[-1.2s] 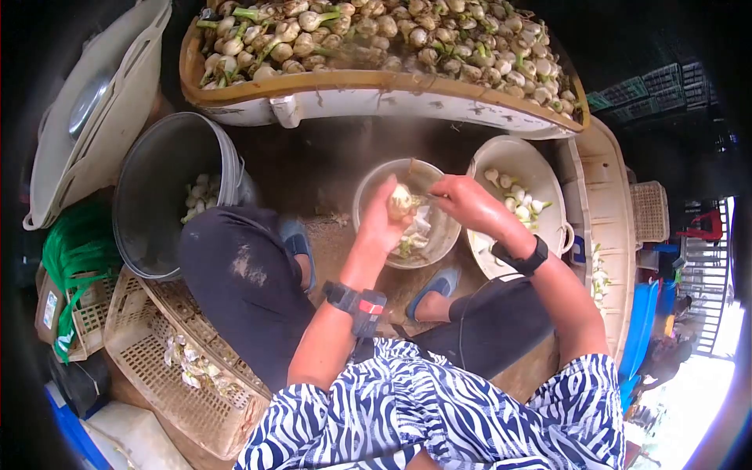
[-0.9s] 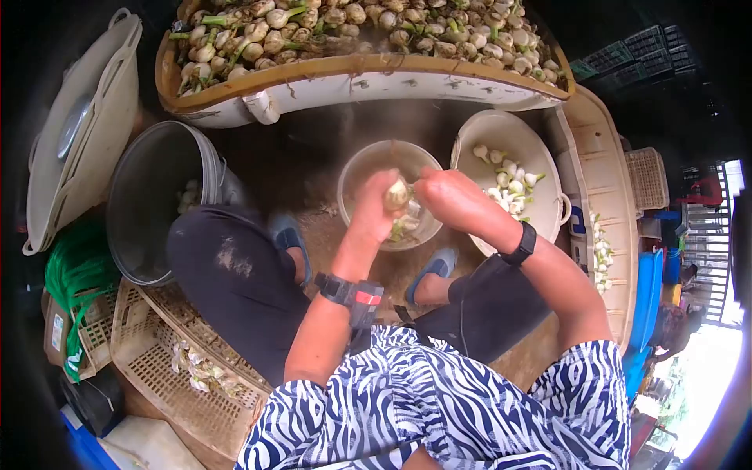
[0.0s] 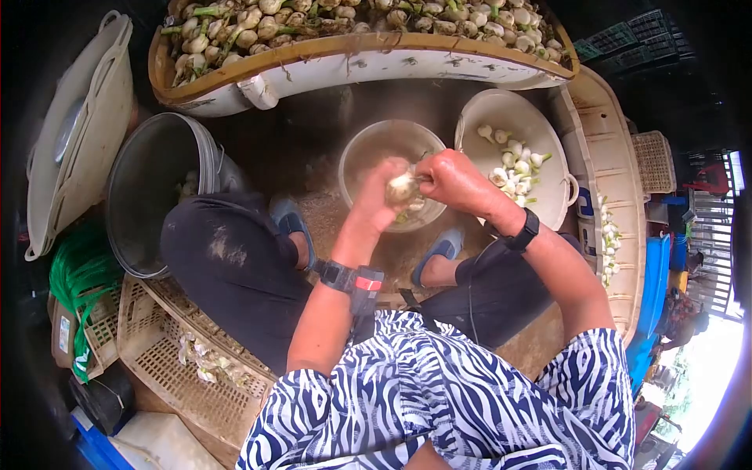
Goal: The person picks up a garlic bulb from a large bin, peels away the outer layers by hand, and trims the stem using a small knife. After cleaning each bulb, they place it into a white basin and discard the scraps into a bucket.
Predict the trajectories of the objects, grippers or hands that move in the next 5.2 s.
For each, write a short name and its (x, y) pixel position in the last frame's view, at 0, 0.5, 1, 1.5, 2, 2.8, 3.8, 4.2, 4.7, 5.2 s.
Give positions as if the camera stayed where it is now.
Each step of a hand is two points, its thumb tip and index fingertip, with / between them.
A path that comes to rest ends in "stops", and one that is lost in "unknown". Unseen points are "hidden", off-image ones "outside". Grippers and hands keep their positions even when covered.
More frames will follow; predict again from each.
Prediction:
garlic bulb with green stem: (402, 187) (402, 187) (410, 165) (402, 158) (396, 154) (393, 139) (426, 143) (421, 146) (454, 160) (460, 171)
small knife: (421, 177) hidden hidden hidden (473, 170) hidden hidden hidden (472, 196) hidden
strip of garlic peel: hidden hidden hidden (424, 148) (465, 111) hidden hidden hidden hidden hidden
left hand: (398, 163)/(404, 162) (398, 163)/(404, 161) (414, 180)/(414, 156) (413, 169)/(410, 150) (384, 151)/(393, 134) (381, 148)/(383, 132) (408, 164)/(403, 142) (404, 164)/(403, 143) (383, 164)/(382, 164) (441, 174)/(430, 180)
right hand: (423, 184)/(425, 179) (427, 189)/(427, 184) (436, 168)/(444, 162) (430, 154)/(425, 149) (457, 122)/(453, 121) (421, 160)/(425, 159) (443, 133)/(446, 137) (439, 138)/(444, 143) (484, 155)/(479, 150) (487, 176)/(480, 168)

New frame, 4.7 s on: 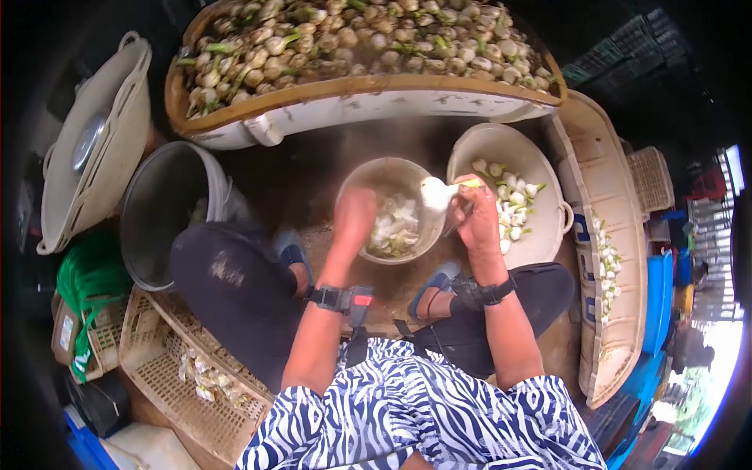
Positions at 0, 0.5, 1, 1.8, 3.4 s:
garlic bulb with green stem: (435, 194) (440, 204) (455, 211) hidden hidden
small knife: (452, 227) hidden hidden (495, 216) (504, 200)
left hand: (374, 199)/(373, 200) (422, 208)/(414, 214) (398, 203)/(393, 205) (414, 193)/(418, 165) (408, 218)/(418, 208)
right hand: (463, 188)/(459, 183) (465, 208)/(459, 201) (479, 215)/(474, 210) (510, 176)/(505, 175) (518, 174)/(514, 170)

